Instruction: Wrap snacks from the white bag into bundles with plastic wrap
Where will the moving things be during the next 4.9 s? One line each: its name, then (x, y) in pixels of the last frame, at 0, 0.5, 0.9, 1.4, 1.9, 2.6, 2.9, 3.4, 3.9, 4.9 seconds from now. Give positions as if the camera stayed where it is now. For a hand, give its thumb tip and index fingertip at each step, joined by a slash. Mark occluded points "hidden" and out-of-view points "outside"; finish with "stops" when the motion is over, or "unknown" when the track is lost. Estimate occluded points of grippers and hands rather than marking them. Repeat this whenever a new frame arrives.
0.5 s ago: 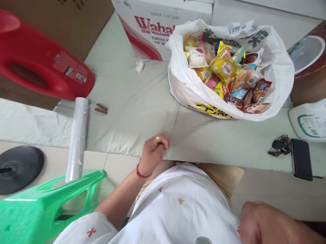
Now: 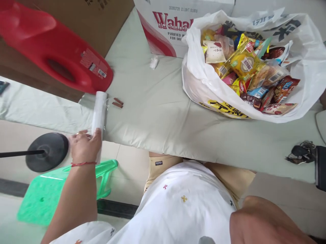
roll of plastic wrap: (97, 127) (133, 132) (176, 125) (183, 147) (169, 141) (157, 143) (155, 141) (156, 140) (161, 146) (151, 142)
sheet of clear plastic wrap: hidden hidden hidden hidden (199, 136) (197, 135) (197, 138) (200, 139) (206, 140) (198, 137)
left hand: (110, 122)/(103, 126) (148, 150)/(134, 150) (181, 143)/(173, 139) (190, 137)/(190, 135) (178, 132)/(169, 127) (163, 131)/(157, 125) (165, 131)/(152, 120) (163, 125)/(155, 112) (165, 125)/(164, 112) (162, 114)/(157, 113)

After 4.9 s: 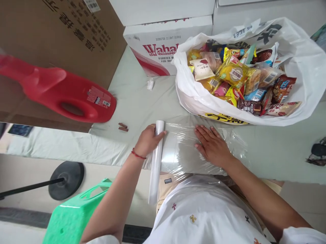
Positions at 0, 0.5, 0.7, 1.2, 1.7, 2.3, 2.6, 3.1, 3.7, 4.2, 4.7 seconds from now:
roll of plastic wrap: (156, 161) (158, 165) (158, 157) (147, 151) (122, 140) (119, 148) stops
sheet of clear plastic wrap: (204, 149) (204, 147) (204, 147) (209, 150) (210, 152) (213, 150) (214, 149) (215, 148) (214, 150) stops
brown cocoa snack packet: (250, 106) (250, 106) (250, 106) (250, 106) (250, 106) (250, 106) (250, 106) (250, 106) (245, 72) (270, 73) (239, 98)
yellow cake packet with round label: (233, 73) (233, 73) (233, 73) (233, 73) (233, 73) (233, 73) (233, 73) (233, 73) (243, 75) (252, 78) (250, 87)
yellow and pink wafer packet: (234, 96) (234, 96) (234, 96) (234, 96) (234, 96) (234, 96) (234, 96) (234, 96) (234, 96) (234, 96) (228, 96)
left hand: (164, 131)/(159, 130) (165, 137)/(153, 133) (159, 129)/(154, 129) (141, 124)/(136, 123) (135, 123)/(126, 116) (200, 147)/(202, 141) (198, 141)/(196, 127) (199, 143)/(195, 127) (199, 142)/(195, 127) stops
right hand: (196, 145)/(194, 131) (197, 145)/(194, 131) (198, 144)/(194, 131) (199, 143)/(195, 131) (200, 143)/(196, 130) (221, 124)/(202, 114) (227, 128)/(213, 122) (288, 110)/(276, 103) (240, 84)/(245, 70) (257, 79)/(252, 76) (233, 110)/(238, 101)

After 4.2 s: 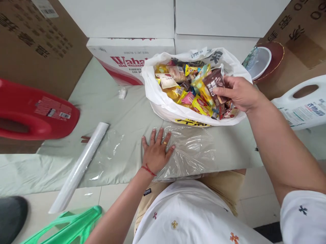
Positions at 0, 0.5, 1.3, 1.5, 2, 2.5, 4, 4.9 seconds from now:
sheet of clear plastic wrap: (187, 152) (187, 153) (187, 153) (187, 151) (187, 151) (178, 151) (182, 154) (178, 153)
brown cocoa snack packet: (215, 86) (201, 105) (198, 108) (200, 111) (223, 99) (184, 152) (174, 164) (181, 163)
yellow cake packet with round label: (204, 89) (206, 96) (204, 99) (207, 102) (239, 86) (186, 146) (185, 146) (192, 145)
yellow and pink wafer packet: (202, 106) (193, 103) (189, 102) (192, 102) (210, 84) (173, 145) (166, 145) (166, 145)
left hand: (173, 146)/(170, 133) (172, 146)/(169, 133) (171, 146)/(169, 133) (171, 145)/(169, 134) (171, 145)/(170, 133) (166, 141)/(168, 130) (170, 141)/(167, 130) (169, 141)/(167, 129)
right hand: (207, 90)/(207, 88) (198, 115)/(203, 108) (194, 116)/(191, 107) (194, 121)/(196, 106) (210, 113)/(216, 98) (174, 153)/(179, 147) (189, 145)/(194, 144) (186, 153)/(184, 155)

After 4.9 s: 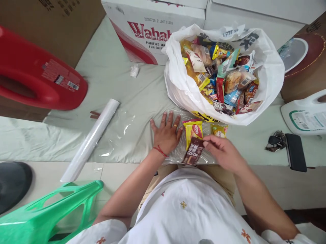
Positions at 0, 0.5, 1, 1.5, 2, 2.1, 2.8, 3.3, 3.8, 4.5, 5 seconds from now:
sheet of clear plastic wrap: (190, 141) (189, 143) (188, 145) (188, 146) (188, 145) (187, 144) (188, 144) (189, 144) (189, 142) (190, 140) (201, 145)
brown cocoa snack packet: (194, 151) (195, 133) (192, 136) (192, 140) (190, 141) (191, 139) (191, 139) hidden hidden hidden hidden
yellow cake packet with round label: (219, 131) (219, 131) (219, 131) (219, 131) (219, 131) (219, 131) (216, 148) (193, 139) (192, 138) (195, 137) (197, 137)
yellow and pink wafer packet: (194, 131) (194, 131) (185, 136) (185, 138) (184, 138) (190, 127) (190, 127) hidden hidden hidden hidden
right hand: (202, 141)/(198, 144) (201, 122)/(198, 124) (184, 123)/(186, 117) (182, 127)/(187, 123) (183, 128)/(187, 121) (196, 129)/(197, 122) (215, 144)/(216, 139) (194, 142)/(207, 125) (190, 155)/(190, 137) (195, 152)/(191, 137) (200, 151)/(198, 137)

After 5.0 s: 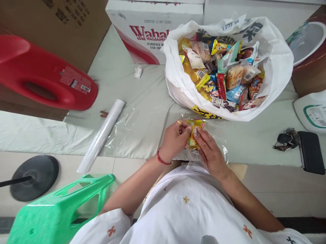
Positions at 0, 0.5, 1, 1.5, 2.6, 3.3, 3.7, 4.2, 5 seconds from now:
sheet of clear plastic wrap: (200, 142) (210, 146) (211, 145) (209, 144) (205, 145) (195, 132) (191, 133) (187, 134) (184, 134)
brown cocoa snack packet: hidden (203, 144) (197, 139) (198, 135) (199, 133) (194, 132) (192, 134) (190, 136) (190, 137)
yellow cake packet with round label: (196, 134) (210, 134) (209, 134) (259, 99) (230, 101) stops
yellow and pink wafer packet: hidden (198, 139) (198, 126) (204, 130) (203, 128) (192, 126) (188, 128) (185, 131) (184, 133)
left hand: (194, 125)/(189, 131) (201, 135)/(205, 130) (195, 137)/(197, 130) (200, 135)/(200, 127) (202, 132)/(198, 122) (181, 117)/(184, 114) (193, 123)/(193, 120) (176, 115)/(173, 113) (178, 121)/(177, 119)

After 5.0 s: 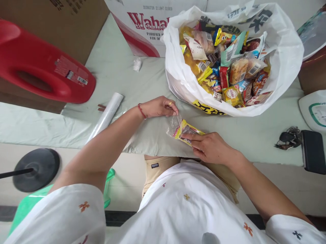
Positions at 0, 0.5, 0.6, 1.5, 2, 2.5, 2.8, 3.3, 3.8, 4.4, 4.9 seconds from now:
sheet of clear plastic wrap: (183, 130) (182, 131) (182, 131) (194, 134) (204, 142) stops
brown cocoa snack packet: (190, 134) (189, 133) (189, 133) (195, 134) (199, 137) (199, 134) stops
yellow and pink wafer packet: (183, 129) (182, 128) (181, 128) (196, 128) (200, 129) (201, 128) stops
left hand: (177, 117)/(177, 114) (181, 121)/(179, 117) (177, 128)/(174, 125) (192, 142)/(189, 127) (198, 145)/(198, 130) (201, 142)/(198, 127) (203, 141)/(198, 126) (203, 141)/(199, 126) (204, 141)/(200, 126) (210, 152)/(200, 126) (207, 150)/(200, 126)
right hand: (194, 148)/(192, 149) (193, 148)/(191, 149) (193, 147)/(190, 149) (196, 153)/(192, 150) (229, 164)/(224, 161) (211, 161)/(215, 158) (217, 164)/(215, 163) (216, 174)/(214, 175) (216, 163)/(215, 168) (224, 153)/(220, 148) (221, 166)/(215, 163)

